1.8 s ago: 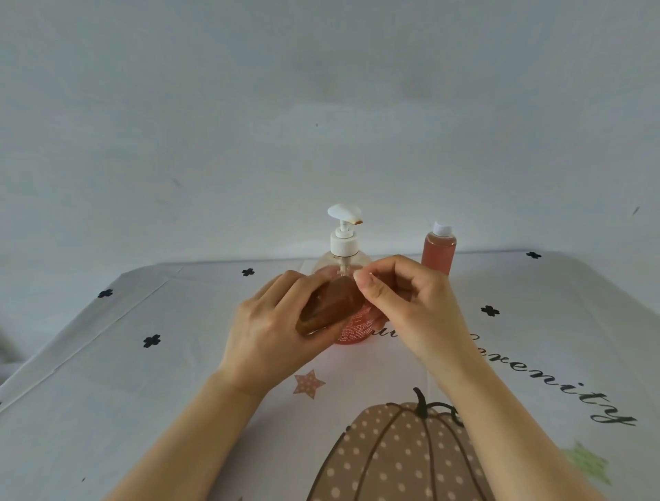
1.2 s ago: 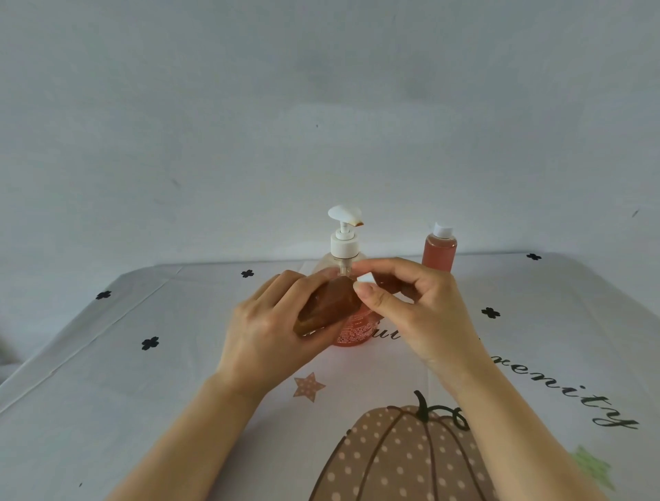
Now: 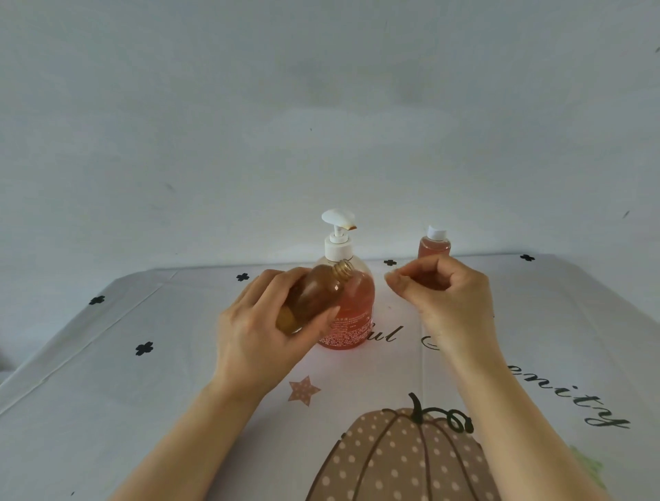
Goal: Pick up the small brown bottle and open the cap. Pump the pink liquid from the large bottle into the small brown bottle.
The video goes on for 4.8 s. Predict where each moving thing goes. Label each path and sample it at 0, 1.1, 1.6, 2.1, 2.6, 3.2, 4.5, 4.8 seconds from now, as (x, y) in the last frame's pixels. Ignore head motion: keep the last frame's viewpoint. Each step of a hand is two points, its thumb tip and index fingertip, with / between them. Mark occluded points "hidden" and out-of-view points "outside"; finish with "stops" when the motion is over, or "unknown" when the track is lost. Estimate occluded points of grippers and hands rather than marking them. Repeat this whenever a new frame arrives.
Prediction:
small brown bottle: (312, 294) (300, 284) (311, 274) (305, 266) (297, 260) (294, 260) (293, 257) (295, 264)
left hand: (334, 304)/(308, 274) (316, 285)/(306, 300) (334, 280)/(313, 261) (318, 278)/(296, 257) (316, 273)/(287, 235) (303, 279)/(275, 251) (285, 276)/(261, 247) (292, 282)/(267, 255)
right hand: (387, 275)/(398, 275) (344, 307)/(358, 258) (318, 306)/(360, 252) (346, 192)/(339, 193) (337, 194)/(331, 198) (356, 201)/(314, 197) (357, 205)/(327, 195) (350, 217)/(327, 210)

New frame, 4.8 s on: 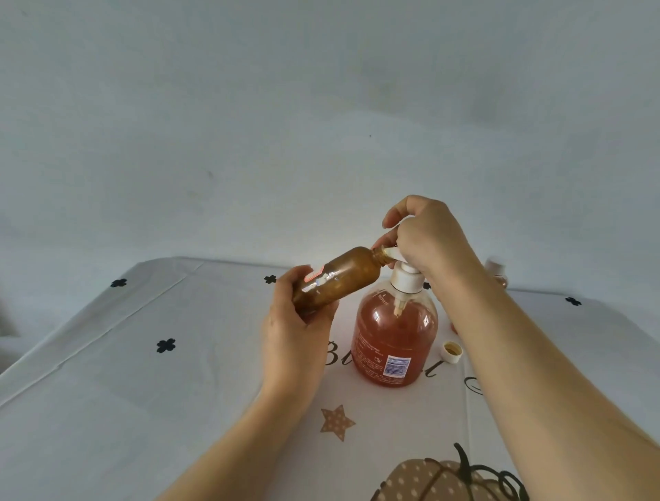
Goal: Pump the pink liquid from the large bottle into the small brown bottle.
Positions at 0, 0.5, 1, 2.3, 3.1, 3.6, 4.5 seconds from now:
left hand: (333, 297)/(311, 264) (341, 310)/(330, 288) (322, 324)/(328, 291) (319, 315)/(318, 304) (319, 307)/(313, 281) (318, 314)/(317, 295) (318, 305)/(311, 280)
right hand: (404, 236)/(384, 225) (416, 228)/(382, 218) (417, 238)/(381, 228) (406, 239)/(375, 231) (413, 226)/(378, 218) (405, 240)/(372, 234) (419, 231)/(380, 227)

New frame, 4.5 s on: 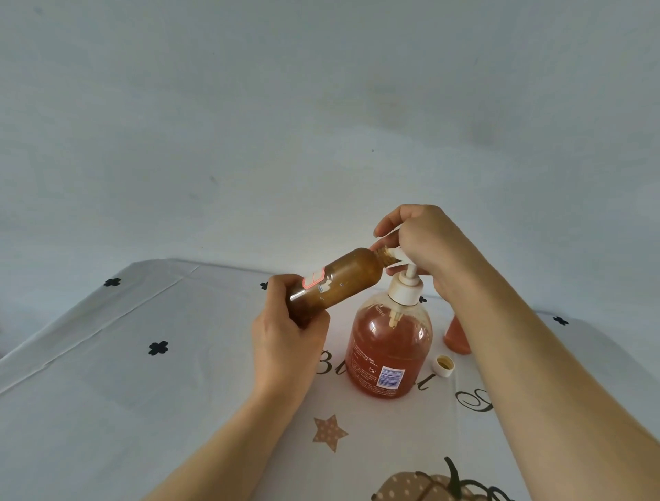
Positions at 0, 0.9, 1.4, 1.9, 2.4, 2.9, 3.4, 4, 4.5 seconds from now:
left hand: (315, 313)/(309, 288) (322, 315)/(321, 297) (324, 313)/(320, 296) (319, 320)/(321, 300) (325, 316)/(321, 294) (320, 316)/(320, 296) (314, 320)/(315, 300) (324, 315)/(323, 296) (316, 321)/(320, 306)
right hand: (417, 245)/(380, 240) (417, 239)/(384, 234) (413, 245)/(379, 235) (393, 258)/(375, 252) (411, 236)/(378, 235) (405, 237)/(379, 242) (395, 253)/(377, 249) (407, 240)/(383, 241) (402, 248)/(376, 245)

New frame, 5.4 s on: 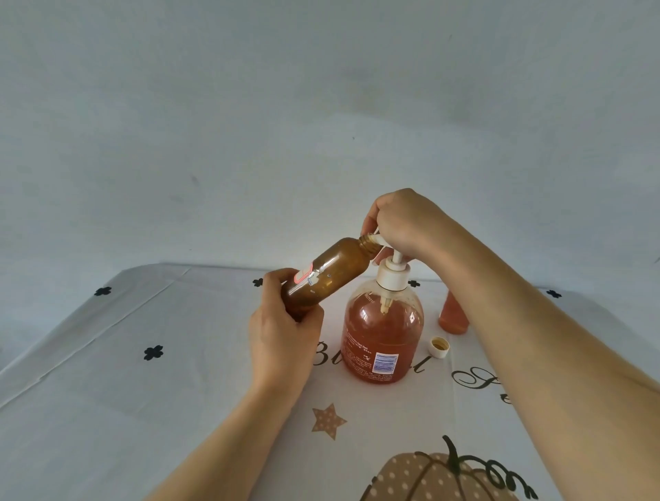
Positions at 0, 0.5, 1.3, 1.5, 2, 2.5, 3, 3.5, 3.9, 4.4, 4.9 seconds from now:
left hand: (311, 304)/(302, 277) (304, 309)/(302, 288) (312, 305)/(302, 280) (311, 303)/(305, 282) (312, 315)/(310, 298) (322, 309)/(316, 305) (321, 307)/(314, 301) (315, 314)/(311, 305) (321, 307)/(314, 301) (320, 308)/(312, 299) (313, 314)/(308, 299)
right hand: (385, 236)/(366, 248) (372, 236)/(359, 239) (388, 221)/(360, 226) (387, 225)/(359, 226) (392, 232)/(364, 238) (391, 217)/(361, 221) (387, 218)/(362, 222) (388, 231)/(362, 237) (394, 217)/(364, 224) (387, 226)/(361, 225) (390, 234)/(366, 235)

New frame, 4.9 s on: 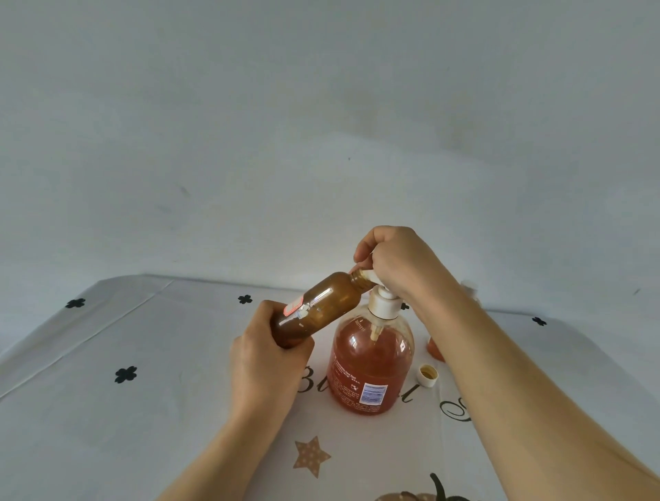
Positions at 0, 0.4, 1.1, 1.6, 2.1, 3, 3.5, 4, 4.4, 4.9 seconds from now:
left hand: (300, 336)/(296, 322) (302, 328)/(296, 308) (299, 335)/(298, 319) (303, 332)/(299, 310) (302, 328)/(298, 310) (304, 331)/(299, 324) (304, 330)/(299, 321) (299, 332)/(296, 321) (307, 329)/(301, 322) (314, 331)/(301, 332)
right hand: (383, 257)/(359, 258) (389, 246)/(361, 248) (385, 256)/(356, 259) (388, 243)/(361, 243) (391, 236)/(359, 236) (385, 232)/(358, 237) (382, 240)/(354, 247) (379, 248)/(352, 257) (384, 235)/(357, 243) (381, 236)/(355, 247)

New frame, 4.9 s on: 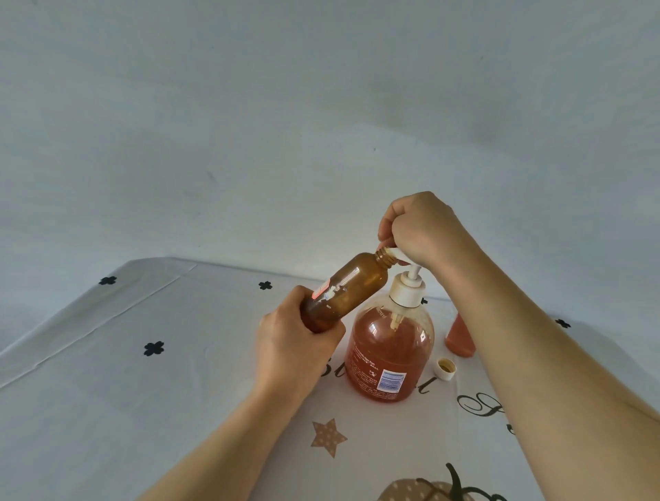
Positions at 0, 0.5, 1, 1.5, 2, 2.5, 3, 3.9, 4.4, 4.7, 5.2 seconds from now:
left hand: (333, 317)/(321, 317) (329, 324)/(321, 319) (337, 316)/(323, 315) (339, 319)/(326, 321) (334, 324)/(324, 321) (335, 313)/(324, 294) (333, 313)/(323, 292) (329, 319)/(327, 301) (331, 316)/(327, 300) (328, 318)/(327, 305) (322, 320)/(319, 299)
right hand: (405, 227)/(378, 237) (405, 242)/(375, 250) (405, 226)/(380, 233) (402, 229)/(377, 238) (406, 236)/(377, 248) (406, 227)/(381, 229) (395, 230)/(377, 237) (405, 230)/(381, 236) (396, 234)/(378, 240) (393, 238)/(377, 245) (395, 246)/(378, 255)

